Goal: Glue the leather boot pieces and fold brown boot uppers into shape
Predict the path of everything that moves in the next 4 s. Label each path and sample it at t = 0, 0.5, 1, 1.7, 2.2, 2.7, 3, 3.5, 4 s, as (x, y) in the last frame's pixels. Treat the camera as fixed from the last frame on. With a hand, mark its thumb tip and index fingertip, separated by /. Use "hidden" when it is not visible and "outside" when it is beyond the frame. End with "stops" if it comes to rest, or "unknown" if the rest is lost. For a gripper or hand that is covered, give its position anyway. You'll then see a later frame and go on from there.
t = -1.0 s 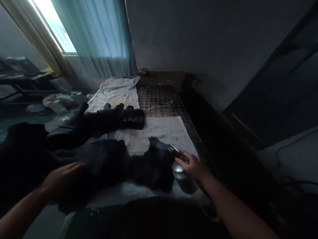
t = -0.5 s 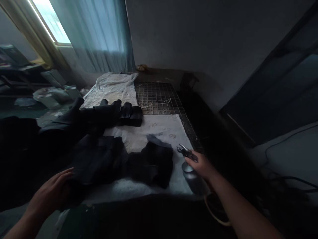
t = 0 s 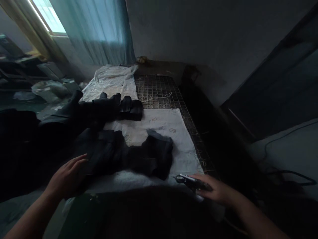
metal glue spray gun: (194, 186) (162, 179) (186, 173) (194, 167) (171, 158) (172, 153) (181, 154) (196, 185) (183, 177)
dark leather boot piece: (152, 155) (152, 155) (152, 155) (155, 153) (136, 153) (111, 152) (92, 152) (93, 155) (93, 155)
left hand: (83, 169)/(87, 162) (73, 186)/(81, 176) (137, 172)/(139, 168) (155, 138)/(153, 141) unknown
right hand: (197, 193)/(187, 178) (161, 184)/(154, 172) (183, 174)/(177, 162) (195, 169)/(192, 157) (170, 155)/(169, 148) (168, 146)/(165, 142) (177, 146)/(174, 143) (194, 185)/(185, 173) (180, 178)/(173, 167)

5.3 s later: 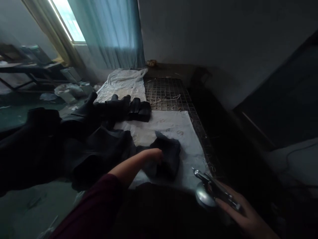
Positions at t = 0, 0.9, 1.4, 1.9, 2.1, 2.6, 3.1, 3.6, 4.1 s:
metal glue spray gun: (210, 191) (196, 170) (199, 165) (205, 188) (211, 181) (225, 190) (230, 185) (196, 162) (203, 157)
dark leather boot piece: (163, 155) (129, 152) (108, 150) stops
dark leather boot piece: hidden (163, 155) (163, 155) (163, 155) (163, 155) (166, 135) (168, 146) (170, 155) (170, 155)
right hand: (217, 199)/(209, 181) (193, 167)/(188, 160) (195, 160)/(192, 157) (204, 189)/(196, 176) (211, 181)/(206, 168) (229, 190)/(224, 182) (234, 184)/(228, 174) (193, 158)/(188, 152) (197, 148)/(193, 145)

